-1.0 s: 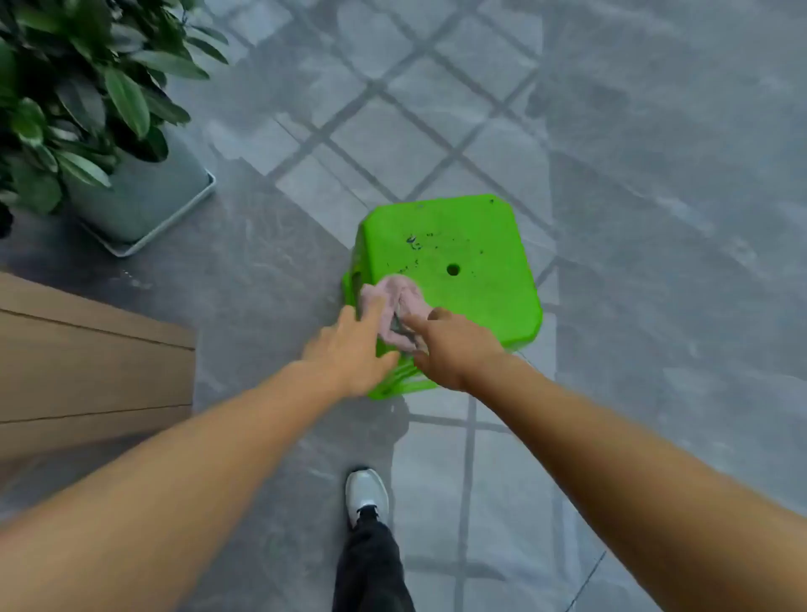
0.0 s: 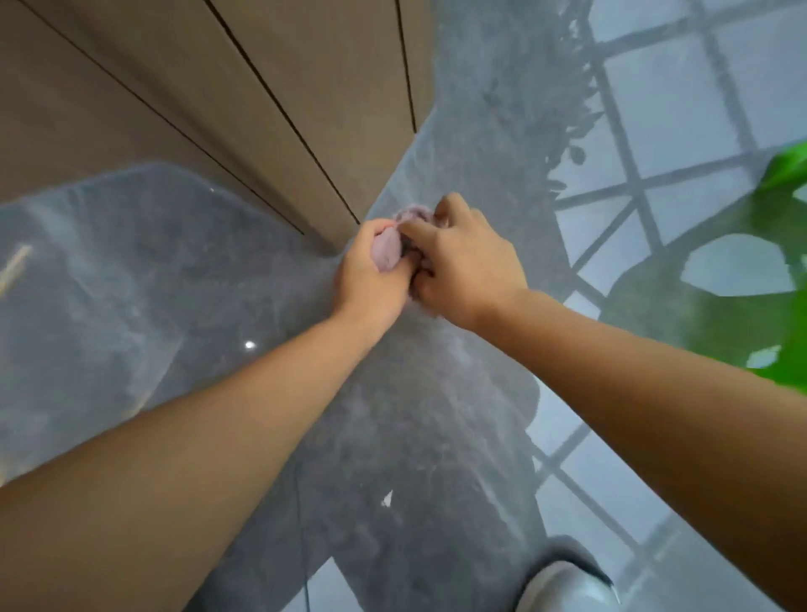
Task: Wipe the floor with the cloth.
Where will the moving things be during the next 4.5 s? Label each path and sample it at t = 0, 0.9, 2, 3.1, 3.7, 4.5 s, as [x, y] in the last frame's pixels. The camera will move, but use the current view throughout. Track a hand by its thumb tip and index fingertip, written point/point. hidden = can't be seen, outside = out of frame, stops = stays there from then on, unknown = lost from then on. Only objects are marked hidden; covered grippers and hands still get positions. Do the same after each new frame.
pink and green cloth: [403, 240] [442, 162] [364, 258] [341, 289] [160, 194] [156, 201]
left hand: [423, 252]/[407, 226] [368, 357]/[258, 299] [366, 355]/[270, 303] [318, 365]/[245, 342] [305, 359]/[249, 346] [296, 361]/[246, 349]
right hand: [413, 275]/[402, 229] [450, 185]/[428, 154] [348, 303]/[351, 245] [356, 346]/[319, 297] [160, 219]/[128, 194] [149, 240]/[137, 213]

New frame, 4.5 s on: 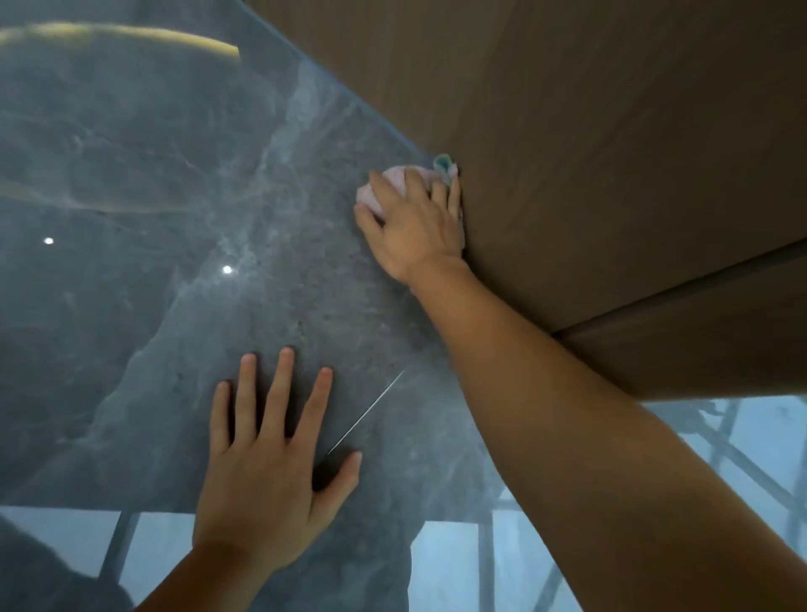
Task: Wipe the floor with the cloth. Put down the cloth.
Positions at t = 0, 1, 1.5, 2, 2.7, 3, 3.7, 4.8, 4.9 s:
pink and green cloth: [406, 192] [402, 240] [397, 218] [413, 356] [507, 457] [688, 463] [686, 426] [481, 490] [493, 507]
left hand: [348, 454]/[315, 378] [345, 450]/[316, 377] [339, 446]/[311, 374] [341, 448]/[310, 376] [341, 446]/[310, 371] [362, 457]/[312, 389] [386, 476]/[325, 419] [490, 496]/[478, 441] [498, 505]/[504, 459]
right hand: [365, 208]/[378, 178] [346, 240]/[363, 198] [336, 207]/[357, 172] [351, 369]/[369, 319] [491, 499]/[470, 441] [648, 439]/[692, 417] [691, 416]/[748, 412] [515, 498]/[510, 468] [527, 520]/[528, 483]

